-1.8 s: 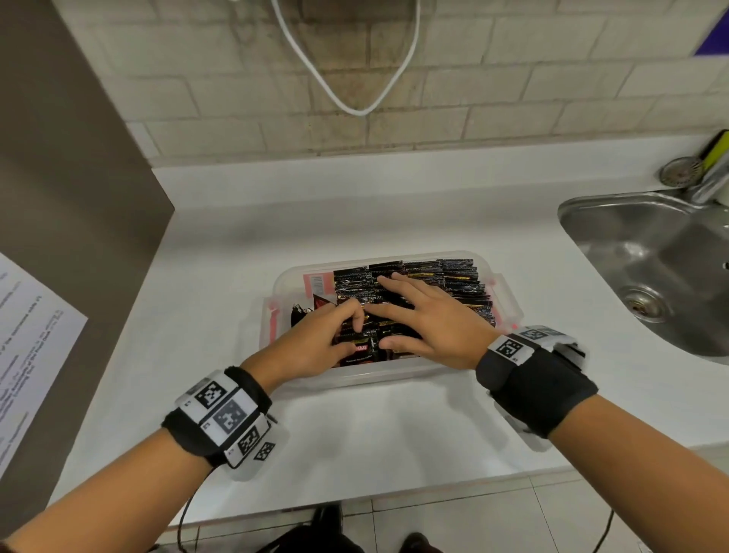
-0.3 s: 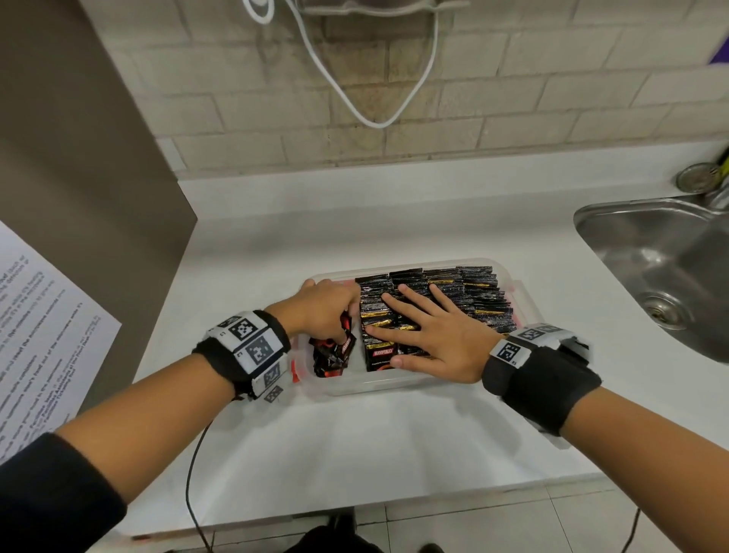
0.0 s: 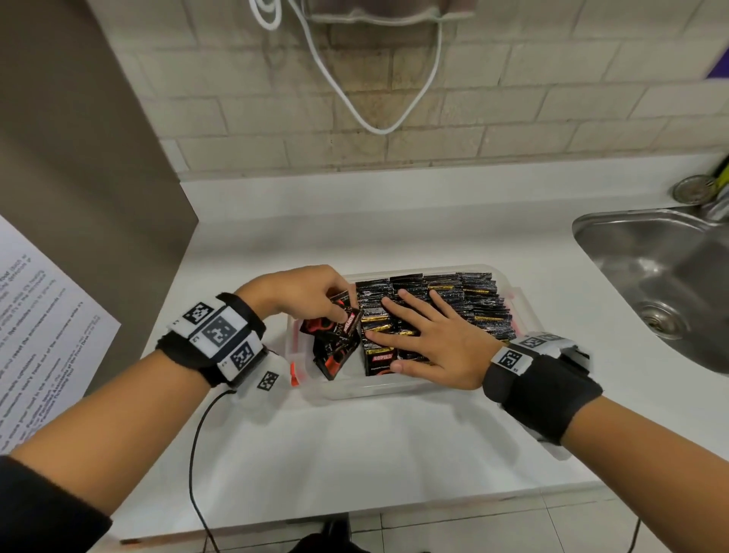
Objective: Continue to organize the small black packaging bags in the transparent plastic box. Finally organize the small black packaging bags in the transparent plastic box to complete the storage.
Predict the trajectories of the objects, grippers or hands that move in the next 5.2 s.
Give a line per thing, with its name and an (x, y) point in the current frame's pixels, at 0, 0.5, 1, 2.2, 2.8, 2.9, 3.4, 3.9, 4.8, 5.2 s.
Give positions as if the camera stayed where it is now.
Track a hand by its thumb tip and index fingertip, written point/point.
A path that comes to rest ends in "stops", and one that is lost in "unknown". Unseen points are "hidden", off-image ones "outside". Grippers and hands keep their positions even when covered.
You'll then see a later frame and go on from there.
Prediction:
small black sachets: (342, 319) (364, 320) (361, 327) (391, 337) (397, 344) (398, 343) (383, 330) (384, 336) (381, 338) (379, 348)
left hand: (346, 317)/(358, 312) (368, 330)/(380, 315) (379, 299)/(390, 304) (368, 341)/(364, 329) (378, 350)/(374, 346) (377, 356)/(377, 351) (390, 323)/(412, 293) (373, 314)/(378, 307) (377, 351)/(374, 334) (388, 363)/(370, 330)
right hand: (394, 364)/(369, 333) (390, 337)/(391, 323) (387, 327)/(395, 315) (430, 327)/(444, 327) (427, 325)/(425, 321) (424, 326)/(419, 320) (411, 319)/(404, 315) (412, 315)/(385, 301) (390, 334)/(385, 323) (394, 346)/(392, 346)

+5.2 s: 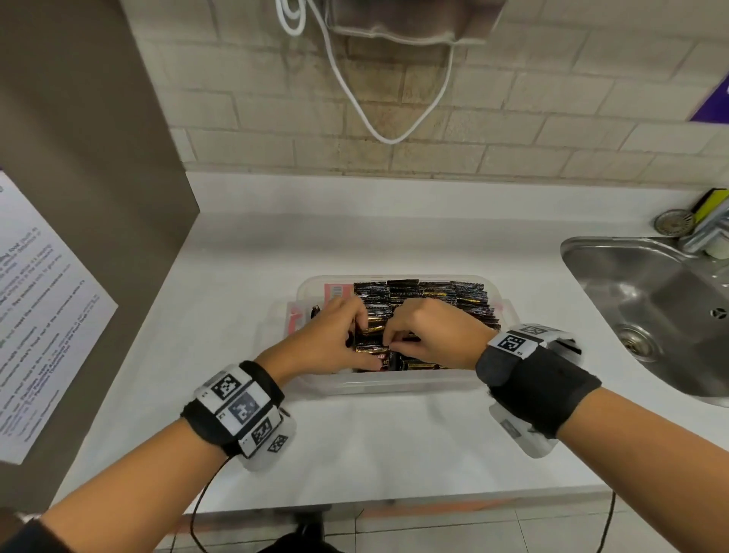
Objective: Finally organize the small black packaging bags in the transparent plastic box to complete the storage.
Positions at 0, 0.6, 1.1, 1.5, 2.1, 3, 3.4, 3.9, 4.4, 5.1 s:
small black sachet: hidden hidden (336, 354) (339, 355) (330, 332) (370, 354) (369, 349) hidden hidden hidden
small black sachet: hidden hidden hidden hidden hidden hidden hidden hidden (338, 331) (368, 336)
left hand: (381, 362)/(366, 329) (376, 286)/(360, 283) (358, 276)/(359, 285) (344, 342)/(335, 337) (333, 319)/(339, 304) (367, 357)/(368, 330) (368, 372)/(363, 334) (351, 355)/(348, 338) (338, 319)/(345, 317) (353, 326)/(366, 323)
right hand: (389, 346)/(387, 346) (377, 363)/(359, 321) (376, 352)/(354, 316) (377, 345)/(357, 312) (378, 346)/(362, 306) (395, 328)/(378, 290) (380, 346)/(367, 307) (383, 342)/(366, 310) stops

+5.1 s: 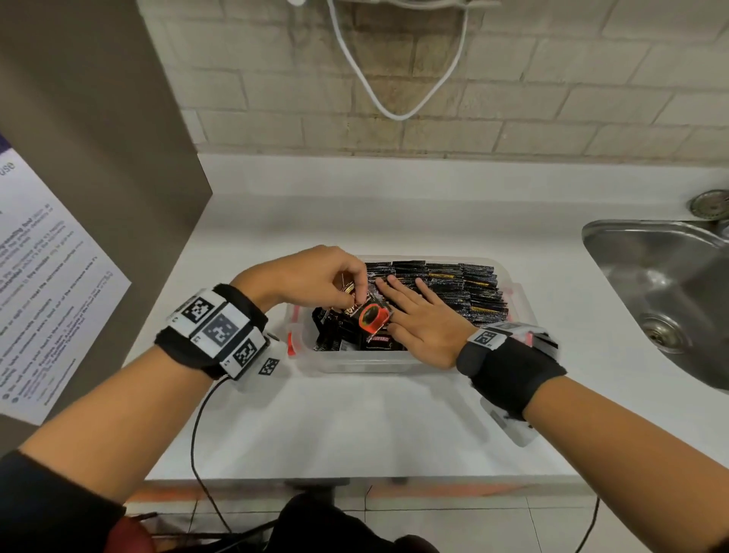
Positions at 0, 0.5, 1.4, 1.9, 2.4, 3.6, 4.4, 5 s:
small black sachet: (368, 316) (375, 336) hidden hidden hidden hidden hidden hidden
small black sachet: hidden hidden hidden (345, 322) (335, 288) (394, 338) hidden hidden
left hand: (353, 306)/(366, 302) (372, 327)/(374, 318) (351, 299)/(357, 303) (341, 329)/(350, 310) (330, 277)/(341, 281) (387, 334)/(381, 333) (345, 344)/(345, 318) (340, 313)/(340, 313)
right hand: (388, 322)/(369, 294) (391, 325)/(376, 288) (383, 325)/(364, 296) (385, 322)/(365, 294) (383, 327)/(376, 280) (410, 331)/(395, 288) (387, 335)/(377, 290) (388, 326)/(379, 285)

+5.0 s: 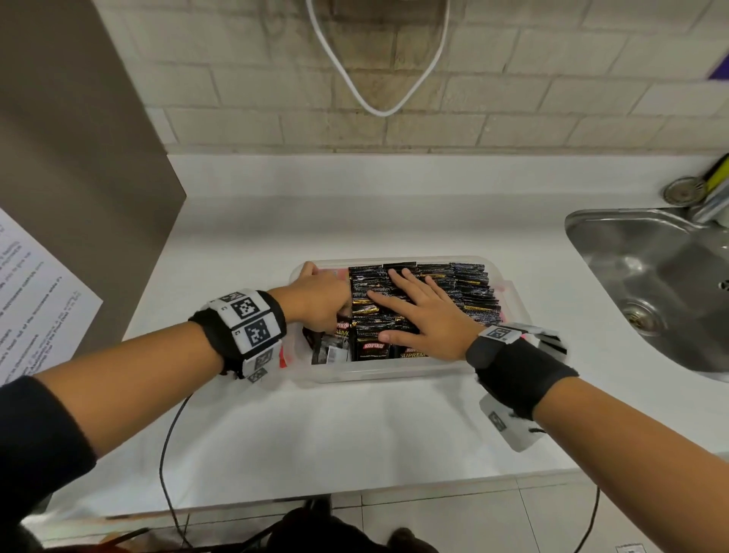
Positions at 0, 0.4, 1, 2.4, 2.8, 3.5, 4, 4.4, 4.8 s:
small black sachet: (333, 347) (339, 306) (358, 338) hidden hidden hidden hidden hidden hidden
small black sachet: hidden hidden hidden (337, 317) (338, 293) (387, 339) (423, 325) (416, 341) hidden
left hand: (332, 320)/(332, 321) (338, 276)/(350, 280) (364, 321)/(366, 310) (336, 307)/(346, 293) (333, 301)/(351, 273) (385, 319)/(399, 318) (404, 318)/(403, 320) (409, 330)/(418, 327) (421, 339)/(419, 339)
right hand: (382, 333)/(371, 290) (382, 334)/(371, 291) (384, 338)/(373, 294) (408, 333)/(396, 282) (407, 330)/(397, 280) (405, 329)/(397, 280) (408, 329)/(403, 281) (416, 329)/(403, 287) (409, 323)/(398, 279)

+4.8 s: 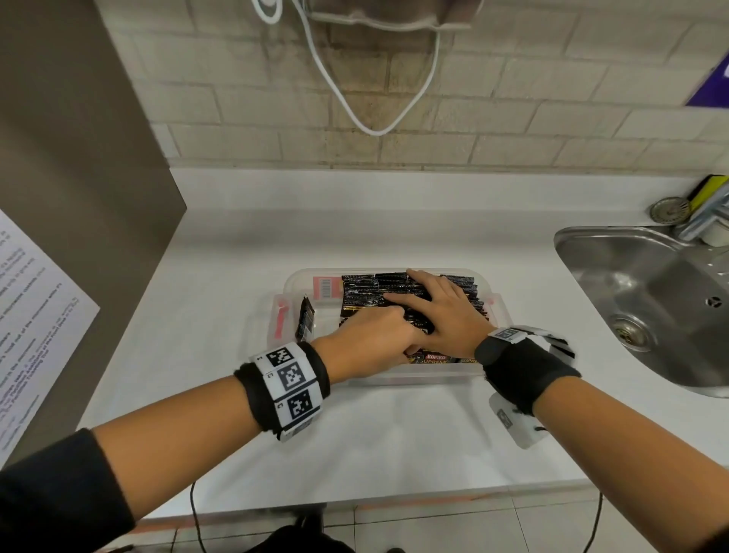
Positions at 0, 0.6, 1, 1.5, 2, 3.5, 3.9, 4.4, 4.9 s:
small black sachet: (305, 320) (304, 337) (307, 337) (311, 338) (448, 345) hidden hidden hidden hidden
left hand: (409, 349)/(408, 349) (318, 311)/(311, 315) (321, 359)/(286, 346) (297, 325)/(294, 327) (439, 345)/(454, 333) (422, 337)/(396, 274) (410, 294)/(376, 262) (369, 283)/(350, 291) (426, 323)/(351, 275)
right hand: (399, 334)/(389, 290) (424, 361)/(409, 299) (438, 354)/(425, 296) (430, 341)/(427, 285) (433, 337)/(428, 282) (429, 349)/(411, 297) (427, 342)/(409, 294) (421, 348)/(405, 293) (420, 339)/(404, 290)

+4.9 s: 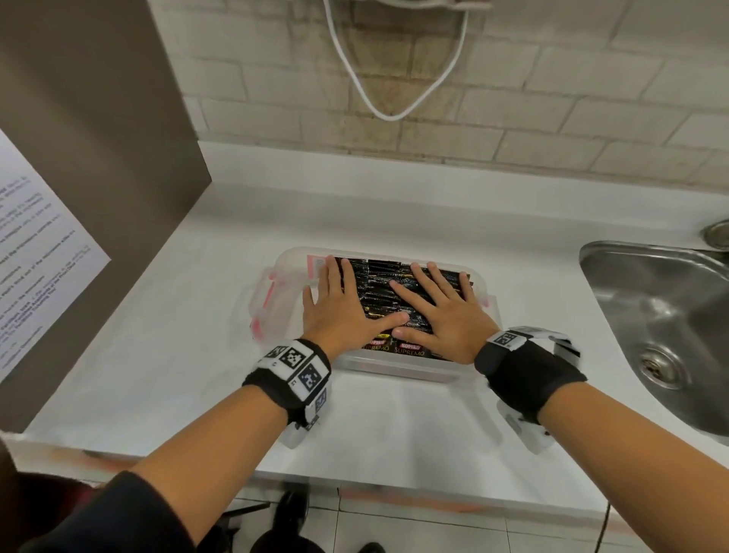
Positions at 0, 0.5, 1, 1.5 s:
left hand: (408, 315)/(345, 259) (409, 311)/(346, 258) (358, 252)/(358, 278) (352, 245)/(371, 278)

